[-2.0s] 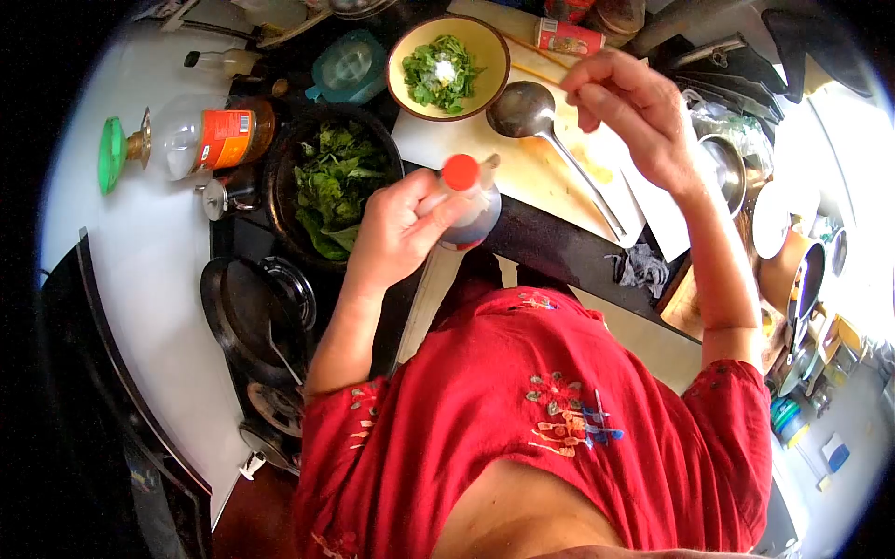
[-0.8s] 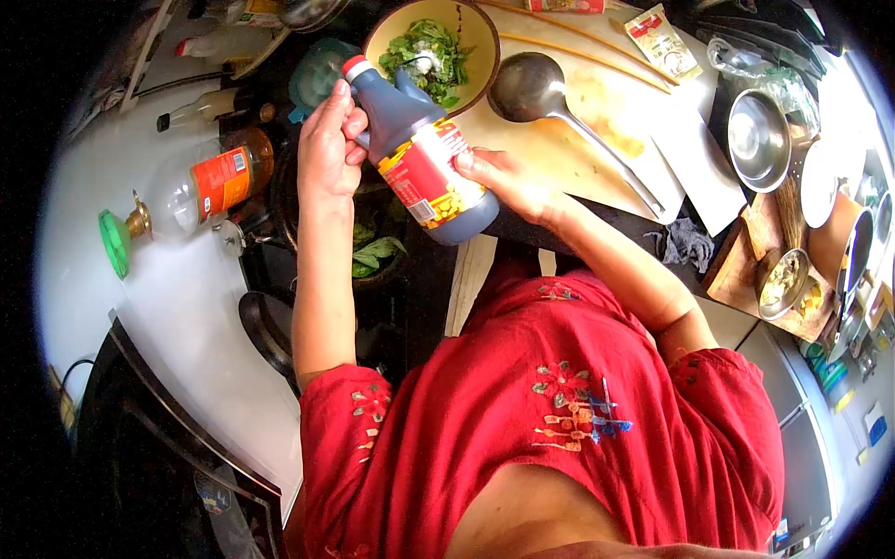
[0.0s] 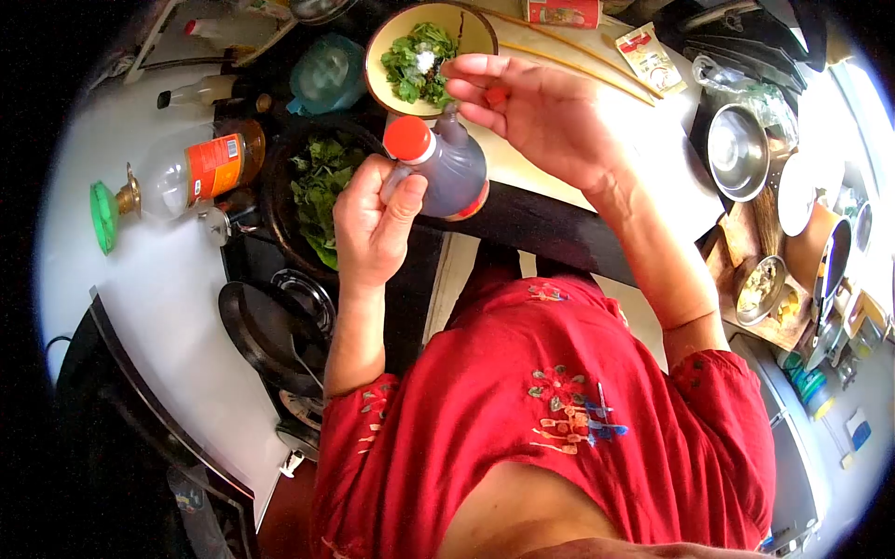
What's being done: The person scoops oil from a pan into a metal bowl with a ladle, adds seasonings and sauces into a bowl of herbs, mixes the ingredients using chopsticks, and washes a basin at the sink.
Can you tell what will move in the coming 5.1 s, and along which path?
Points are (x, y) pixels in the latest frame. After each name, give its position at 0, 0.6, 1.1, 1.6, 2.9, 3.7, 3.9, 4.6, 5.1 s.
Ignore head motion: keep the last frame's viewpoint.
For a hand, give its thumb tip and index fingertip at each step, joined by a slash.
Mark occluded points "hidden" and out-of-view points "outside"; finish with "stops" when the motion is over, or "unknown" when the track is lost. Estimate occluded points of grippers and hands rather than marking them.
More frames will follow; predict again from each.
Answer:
large soy sauce jug with red cap: (443, 169) (467, 191) (474, 201) (473, 191) (446, 166) (192, 82) (239, 61) (240, 73) (251, 67)
small red spout cap: hidden hidden (499, 152) (494, 129) hidden hidden (203, 40) (195, 63) hidden
left hand: (416, 178)/(414, 163) (463, 209)/(452, 187) (454, 211)/(445, 200) (456, 199)/(446, 182) (389, 177)/(359, 184) (146, 90)/(157, 97) (203, 68)/(211, 73) (191, 82)/(187, 85) outside
right hand: (513, 65)/(466, 59) (496, 145)/(444, 104) (504, 161)/(450, 123) (485, 152)/(480, 133) (438, 109)/(460, 77) (457, 77)/(462, 51) (488, 102)/(491, 76) (409, 129)/(416, 114) (421, 158)/(426, 140)

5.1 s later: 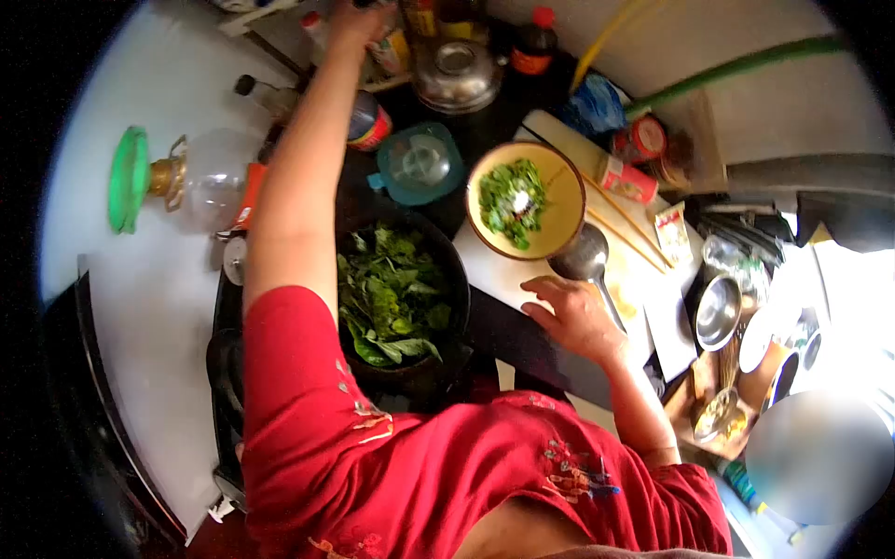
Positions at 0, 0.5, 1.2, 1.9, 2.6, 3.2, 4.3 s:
black-capped glass bottle with yellow and white label: (386, 42) (388, 26) (633, 331) (635, 352) (642, 376) (636, 359) (613, 224)
left hand: (376, 15)/outside outside (645, 397)/(640, 261) (697, 362)/(702, 322) (723, 412)/(696, 323) (687, 311)/(665, 296) (584, 184)/(572, 187)
right hand: (530, 309)/(531, 290) (553, 326)/(554, 309) (575, 320)/(666, 234) (633, 408)/(644, 346) (689, 417)/(623, 363) (677, 388)/(620, 346) (633, 260)/(648, 215)

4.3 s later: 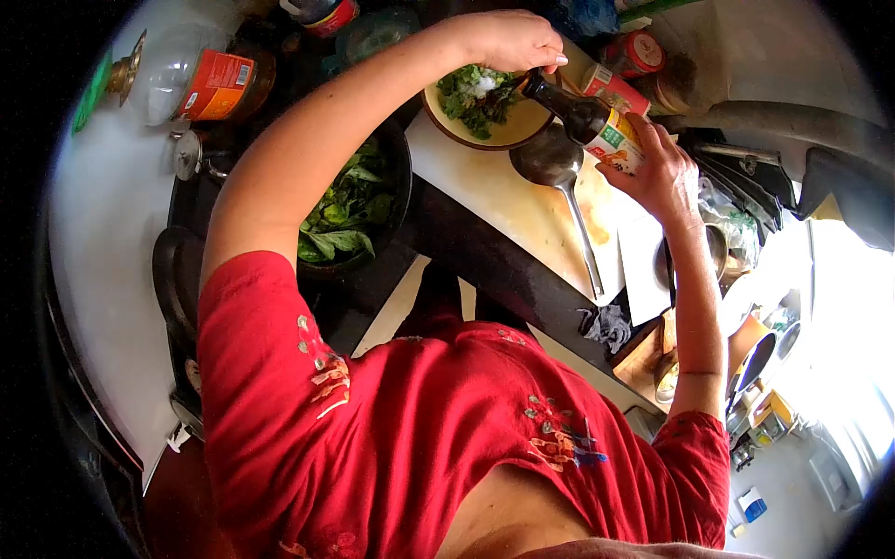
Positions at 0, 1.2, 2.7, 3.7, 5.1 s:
black-capped glass bottle with yellow and white label: (590, 123) (544, 67) outside stops
black-capped clear glass bottle of dark liquid: outside outside outside outside (512, 94)
left hand: (556, 62)/(543, 67) (505, 8)/outside outside outside unknown
right hand: (610, 164)/(632, 113) (532, 130)/(576, 71) (573, 191)/(584, 170) (523, 185)/(527, 166) (463, 243)/(613, 96)

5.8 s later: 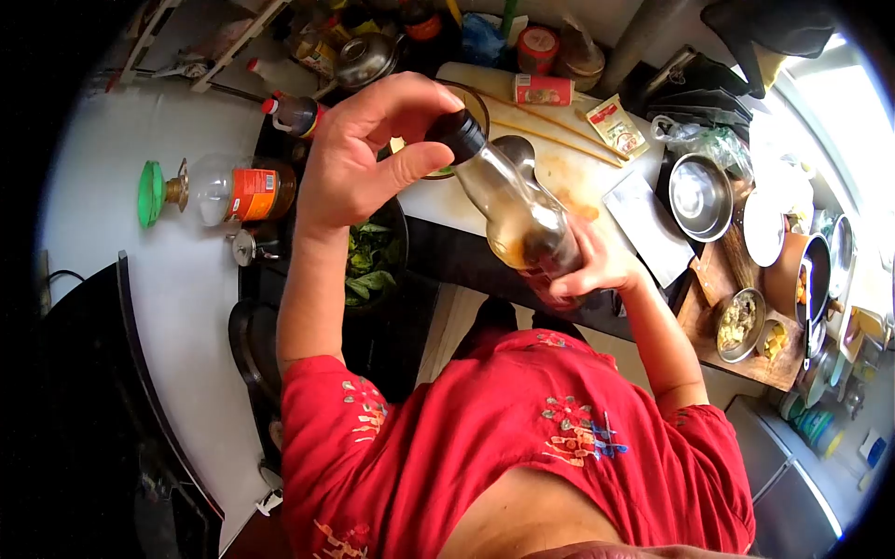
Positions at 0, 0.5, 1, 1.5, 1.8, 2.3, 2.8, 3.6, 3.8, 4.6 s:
black-capped clear glass bottle of dark liquid: (517, 217) (500, 236) (490, 157) (494, 98) (489, 99) (481, 101) (497, 111) (363, 114) (202, 165) (245, 120)
left hand: (448, 153)/(453, 99) (425, 153)/(440, 127) (394, 103)/(425, 114) (419, 101)/(427, 93) (418, 110)/(426, 101) (409, 99)/(418, 92) (400, 86)/(413, 71) (356, 125)/(322, 94) (212, 141)/(195, 127) (254, 106)/(240, 115)
right hand: (555, 293)/(531, 222) (565, 310)/(511, 254) (531, 195)/(541, 137) (559, 107)/(532, 64) (554, 98)/(519, 65) (547, 112)/(521, 67) (510, 158)/(519, 102) (384, 172)/(407, 97) (352, 178)/(347, 99) (422, 192)/(425, 172)

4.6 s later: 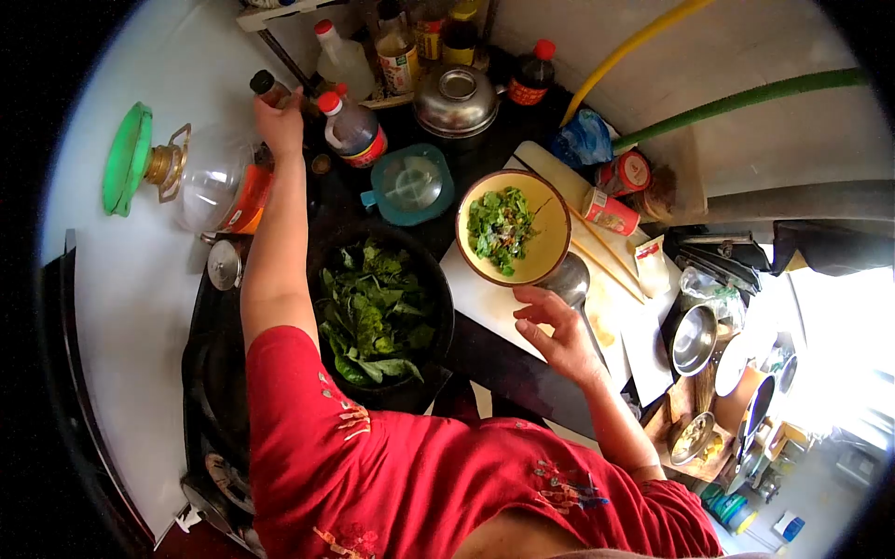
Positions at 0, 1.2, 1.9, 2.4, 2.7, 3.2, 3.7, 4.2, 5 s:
dark sauce bottle with red flip cap: (531, 75) (535, 71) (568, 103) (645, 342) (649, 361) (638, 332) (635, 295) (629, 248) (615, 207)
left hand: (302, 86)/(277, 88) (362, 179)/(353, 149) (484, 155)/(472, 91) (653, 315)/(683, 287) (652, 327)/(671, 313) (668, 317)/(688, 294) (607, 279)/(637, 257) (583, 221)/(604, 224) (568, 186)/(586, 175)
right hand: (521, 324)/(522, 297) (511, 83)/(555, 72) (547, 145)/(587, 91) (612, 381)/(635, 291) (623, 391)/(643, 314) (620, 357)/(661, 300) (612, 302)/(653, 258) (615, 253)/(646, 213) (606, 222)/(643, 177)

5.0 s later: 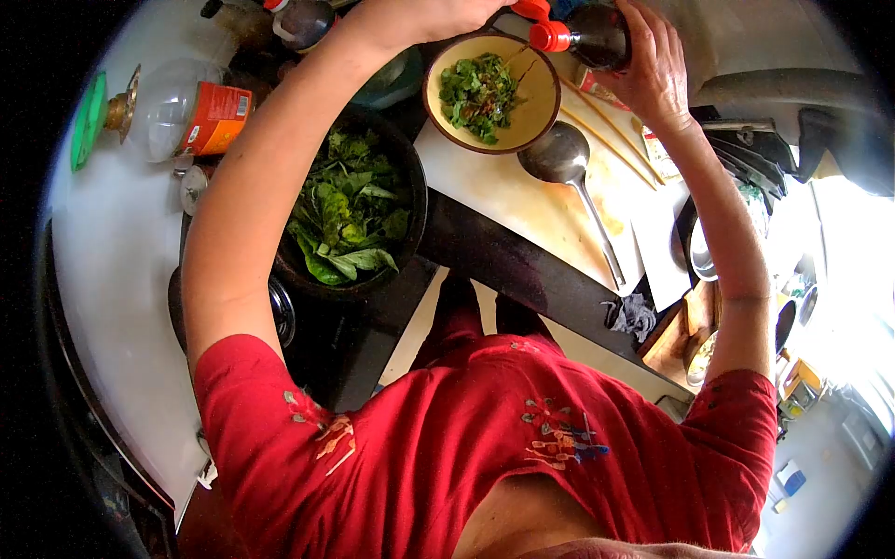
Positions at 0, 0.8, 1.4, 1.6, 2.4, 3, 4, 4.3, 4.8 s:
dark sauce bottle with red flip cap: (598, 36) (577, 92) (595, 136) (690, 364) (622, 218) (652, 302) outside outside outside
left hand: outside (531, 8)/outside outside outside (391, 68)/(424, 44) (372, 85)/(401, 61) (260, 119)/(286, 85) (222, 118)/(293, 52) (249, 107)/(327, 45)
right hand: (593, 61)/outside (567, 130)/(587, 59) (622, 213)/(562, 103) (705, 393)/(565, 274) (688, 282)/(555, 255) (736, 317)/(509, 375) outside outside outside

